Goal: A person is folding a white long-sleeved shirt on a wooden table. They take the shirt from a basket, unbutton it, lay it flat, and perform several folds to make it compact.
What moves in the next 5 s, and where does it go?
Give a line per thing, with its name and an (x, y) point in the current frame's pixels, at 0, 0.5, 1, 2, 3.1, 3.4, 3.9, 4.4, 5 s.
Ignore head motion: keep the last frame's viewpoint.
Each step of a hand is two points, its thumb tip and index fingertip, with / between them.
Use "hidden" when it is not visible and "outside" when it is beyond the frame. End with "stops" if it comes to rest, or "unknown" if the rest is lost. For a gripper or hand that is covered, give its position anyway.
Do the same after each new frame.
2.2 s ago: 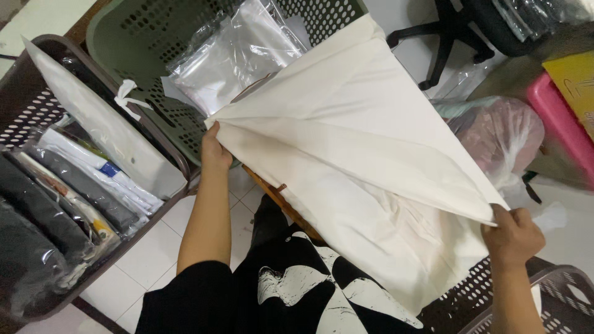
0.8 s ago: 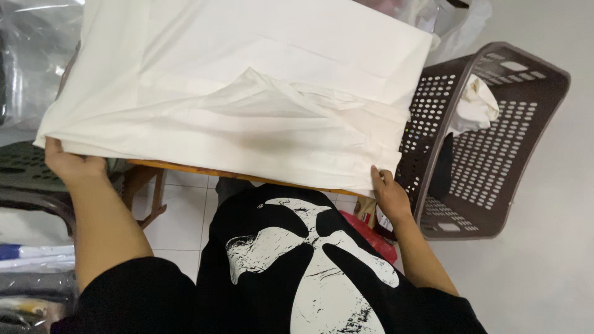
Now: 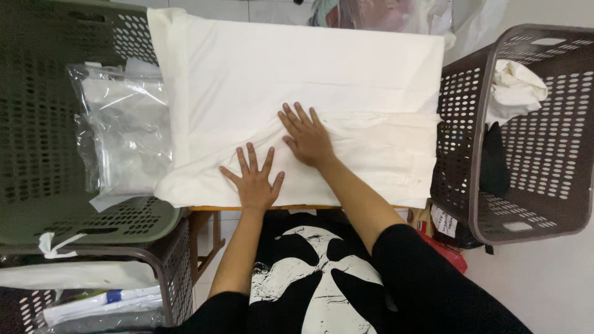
white long-sleeved shirt: (302, 116) (303, 116) (305, 125) (331, 122) (301, 121) (290, 115) (285, 118) (298, 121) (332, 106)
left hand: (282, 174)/(274, 149) (270, 153)/(261, 130) (275, 140)/(273, 127) (276, 134)/(258, 118) (172, 184)/(156, 186) (139, 191)/(133, 196) (137, 196)/(127, 196) (161, 201)/(150, 203) (397, 36)/(395, 30)
right hand: (280, 143)/(277, 118) (311, 136)/(310, 115) (321, 139)/(322, 132) (447, 141)/(456, 125) (417, 189)/(430, 187) (410, 176)/(422, 171) (414, 197)/(426, 189) (422, 197)/(459, 200) (469, 85)/(460, 81)

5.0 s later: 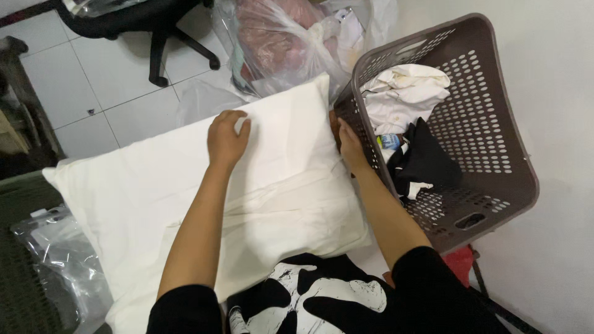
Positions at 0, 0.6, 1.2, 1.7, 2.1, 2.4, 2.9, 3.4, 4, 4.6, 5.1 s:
white long-sleeved shirt: (218, 202) (235, 179) (246, 179) (256, 189) (251, 204) (259, 202) (269, 189) (273, 185) (223, 221) (198, 210) (197, 189)
left hand: (247, 123)/(245, 117) (313, 65)/(301, 81) (301, 95)/(304, 81) (284, 62)/(292, 67) (257, 51)/(268, 60) (260, 40)/(262, 51) (274, 12)/(276, 22) (307, 35)/(301, 40) (308, 138)/(312, 138) (73, 147)/(65, 147) (100, 167)/(92, 167)
right hand: (344, 125)/(341, 119) (321, 114)/(326, 111) (309, 155)/(315, 152) (326, 141)/(337, 114) (339, 155)/(349, 154) (356, 163)/(362, 173) (359, 187)/(360, 180) (370, 173)/(381, 162) (310, 127)/(294, 108) (320, 99)/(312, 92) (306, 93)/(314, 81)

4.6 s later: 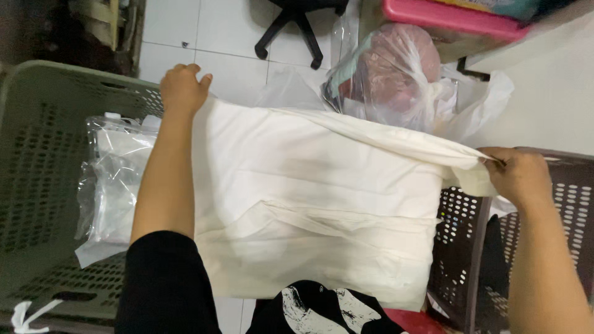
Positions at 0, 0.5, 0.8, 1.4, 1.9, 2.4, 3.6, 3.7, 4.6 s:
white long-sleeved shirt: (302, 199) (303, 177) (292, 167) (289, 230) (293, 259) (296, 247) (308, 247) (305, 245) (310, 246)
left hand: (209, 77)/(199, 72) (208, 105)/(195, 100) (178, 67)/(161, 35) (137, 167)/(128, 162) (113, 264)/(96, 257) (141, 249)/(127, 248) (239, 293)/(210, 272) (269, 313)/(274, 281) (274, 305)/(274, 289)
right hand: (488, 162)/(480, 150) (468, 147)/(482, 141) (480, 146)/(493, 141) (521, 200)/(509, 191) (480, 287)/(472, 271) (449, 306)/(441, 292) (378, 307)/(400, 281) (366, 311)/(373, 283) (407, 297)/(407, 277)

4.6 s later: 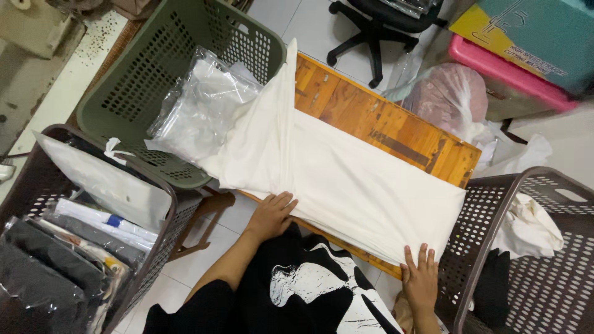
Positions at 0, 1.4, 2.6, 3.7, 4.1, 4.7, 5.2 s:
white long-sleeved shirt: (334, 186) (284, 142) (295, 149) (293, 155) (293, 151) (296, 144) (302, 152)
left hand: (291, 217)/(296, 201) (231, 135)/(223, 134) (224, 98)/(230, 103) (206, 83)/(210, 71) (213, 82)/(226, 72) (223, 80)/(229, 72) (223, 80)/(226, 76)
right hand: (402, 265)/(407, 247) (296, 84)/(303, 83) (335, 195)/(318, 196) (392, 218)/(400, 197) (389, 209)/(387, 197) (399, 228)/(407, 221) (487, 278)/(494, 292)

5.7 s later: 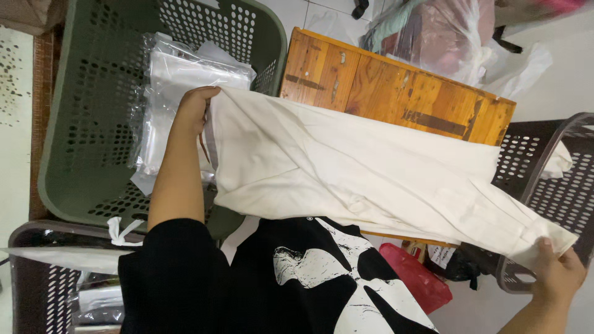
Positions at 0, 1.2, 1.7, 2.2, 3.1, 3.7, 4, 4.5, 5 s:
white long-sleeved shirt: (353, 169) (395, 167) (385, 173) (381, 177) (360, 173) (348, 183) (354, 173) (363, 161) (360, 158)
left hand: (219, 90)/(219, 89) (348, 153)/(349, 128) (384, 165)/(384, 145) (372, 181)/(367, 164) (250, 191)/(243, 186) (244, 175)/(232, 170) (237, 175)/(227, 173) (227, 159)/(218, 160) (192, 144)/(184, 145)
right hand: (543, 236)/(546, 233) (468, 173)/(486, 160) (486, 195)/(505, 184) (477, 207)/(497, 190) (303, 171)/(300, 162) (305, 213)/(301, 196) (324, 205)/(319, 181) (380, 225)/(375, 211) (433, 219)/(449, 204)

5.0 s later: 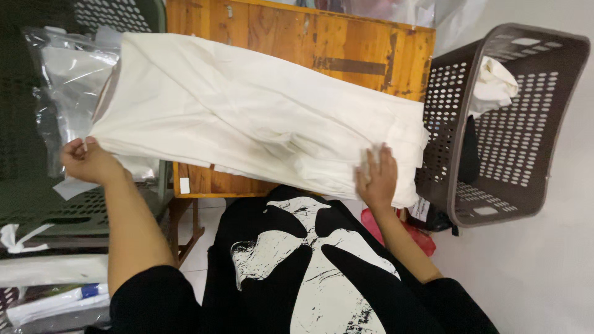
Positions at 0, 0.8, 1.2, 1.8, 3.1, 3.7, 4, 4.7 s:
left hand: (89, 142)/(76, 144) (62, 158)/(48, 156) (60, 155)/(44, 155) (65, 162)/(49, 156) (60, 163)/(44, 159) (66, 168)/(47, 163) (62, 163)/(44, 161) (60, 167)/(40, 166)
right hand: (358, 169)/(369, 151) (359, 183)/(366, 164) (407, 143)/(402, 134) (362, 153)/(363, 138) (361, 157)/(378, 125) (377, 136)/(371, 135) (374, 127)/(382, 120) (387, 135)/(384, 122)

